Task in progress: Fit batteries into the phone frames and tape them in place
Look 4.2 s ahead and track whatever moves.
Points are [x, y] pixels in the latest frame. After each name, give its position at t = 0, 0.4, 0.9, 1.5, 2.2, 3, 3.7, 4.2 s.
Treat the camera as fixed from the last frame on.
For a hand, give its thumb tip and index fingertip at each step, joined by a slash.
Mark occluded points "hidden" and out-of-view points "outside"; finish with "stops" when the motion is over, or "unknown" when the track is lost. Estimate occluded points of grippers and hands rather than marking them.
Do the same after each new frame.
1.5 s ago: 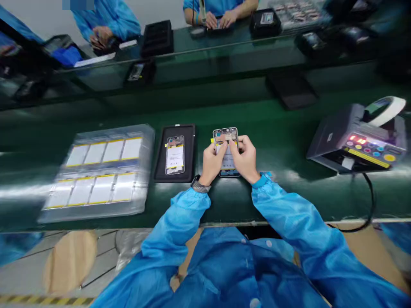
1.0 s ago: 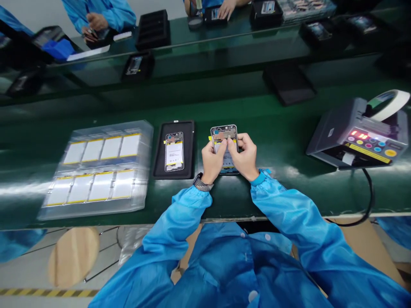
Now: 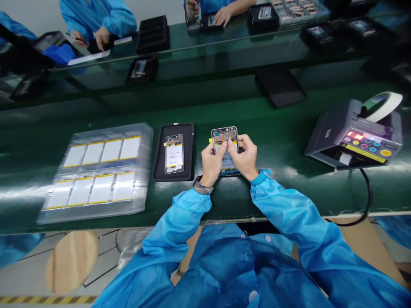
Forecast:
phone frame with battery: [225, 151] [225, 151] [226, 150] [226, 150] [226, 151] [226, 152] [221, 152] [242, 155]
left hand: [228, 141]/[226, 142] [227, 142]/[225, 143] [230, 141]/[228, 142] [230, 142]/[228, 142] [230, 142]/[226, 145] [229, 142]/[227, 143] [222, 137]/[225, 140] [243, 156]/[240, 150]
right hand: [228, 142]/[232, 144] [228, 143]/[231, 145] [233, 142]/[232, 142] [230, 143]/[232, 143] [229, 144]/[232, 145] [228, 144]/[231, 144] [226, 145]/[222, 136] [278, 153]/[276, 152]

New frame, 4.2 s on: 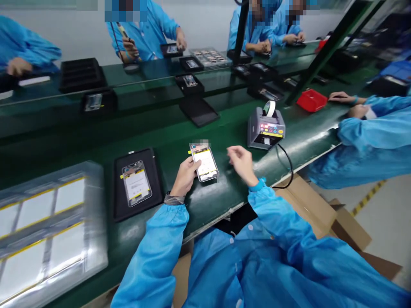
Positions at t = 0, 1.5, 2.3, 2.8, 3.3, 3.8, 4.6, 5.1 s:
phone frame with battery: [204, 161] [201, 161] [202, 161] [202, 160] [202, 161] [203, 160] [183, 153] [180, 123]
small piece of tape: [266, 140] [266, 143] [210, 172] [209, 172] [209, 174] hidden hidden hidden
left hand: [204, 161]/[201, 158] [204, 161]/[200, 158] [203, 161]/[200, 157] [203, 161]/[200, 158] [203, 161]/[201, 157] [204, 160]/[201, 156] [185, 153]/[179, 151] [179, 123]/[177, 123]
right hand: [228, 150]/[228, 150] [267, 145]/[268, 146] [210, 170]/[213, 173] [210, 171]/[213, 173] [208, 173]/[215, 165] [203, 167]/[211, 167] [185, 163]/[189, 158] [200, 136]/[197, 143]

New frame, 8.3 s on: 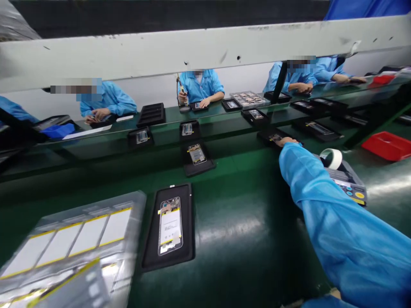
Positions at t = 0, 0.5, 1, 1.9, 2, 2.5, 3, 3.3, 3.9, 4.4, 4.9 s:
phone frame: hidden [277, 137] [265, 152] [222, 204] [221, 206] [222, 204] [233, 213] [230, 217] [230, 218] stops
white battery with yellow edges: hidden [211, 226] [220, 200] [221, 207] [221, 208] [222, 207] [234, 217] [231, 221] [232, 223] [232, 225] [234, 225]

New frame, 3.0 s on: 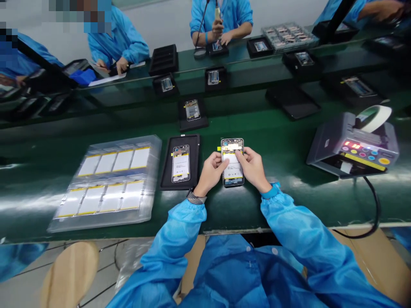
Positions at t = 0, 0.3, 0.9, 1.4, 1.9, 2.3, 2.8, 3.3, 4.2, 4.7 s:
phone frame: [232, 162] [229, 164] [229, 166] [229, 167] [231, 167] [238, 166] stops
small piece of tape: [346, 168] [346, 168] [346, 168] [346, 168] [346, 168] [346, 168] [346, 168] [346, 167] [247, 181] [245, 181]
left hand: [232, 161]/[225, 160] [231, 155]/[227, 161] [231, 156]/[228, 160] [231, 158]/[228, 162] [233, 158]/[230, 160] [239, 163]/[234, 159] stops
right hand: [235, 151]/[234, 152] [232, 156]/[231, 156] [230, 157]/[232, 159] [230, 160]/[235, 163] [232, 156]/[236, 161] [237, 152]/[240, 158] [343, 165]/[343, 172] [347, 163]/[348, 173] [246, 181]/[250, 185] [243, 180]/[249, 184]

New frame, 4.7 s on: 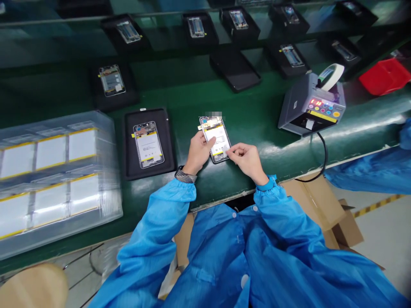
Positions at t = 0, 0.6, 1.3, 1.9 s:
right hand: [225, 151]/[230, 155] [223, 151]/[229, 156] [217, 147]/[224, 147] [216, 142]/[221, 145]

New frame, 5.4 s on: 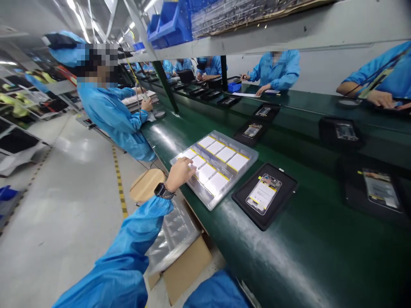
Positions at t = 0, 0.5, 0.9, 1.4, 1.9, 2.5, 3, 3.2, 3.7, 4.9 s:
phone frame: hidden outside outside outside outside outside [396, 280] [393, 278] [392, 277] [387, 278]
white battery with yellow edges: [187, 164] [200, 162] [207, 156] [357, 241] [353, 243] [358, 258] [347, 258] [345, 257] stops
left hand: [194, 167]/[194, 165] [205, 165]/[201, 166] [211, 156]/[205, 157] [368, 243]/[350, 230] [340, 231]/[346, 223] [372, 252]/[339, 245] [359, 244]/[343, 248] [361, 244]/[344, 249] [359, 243]/[345, 247] [357, 245]/[344, 246]

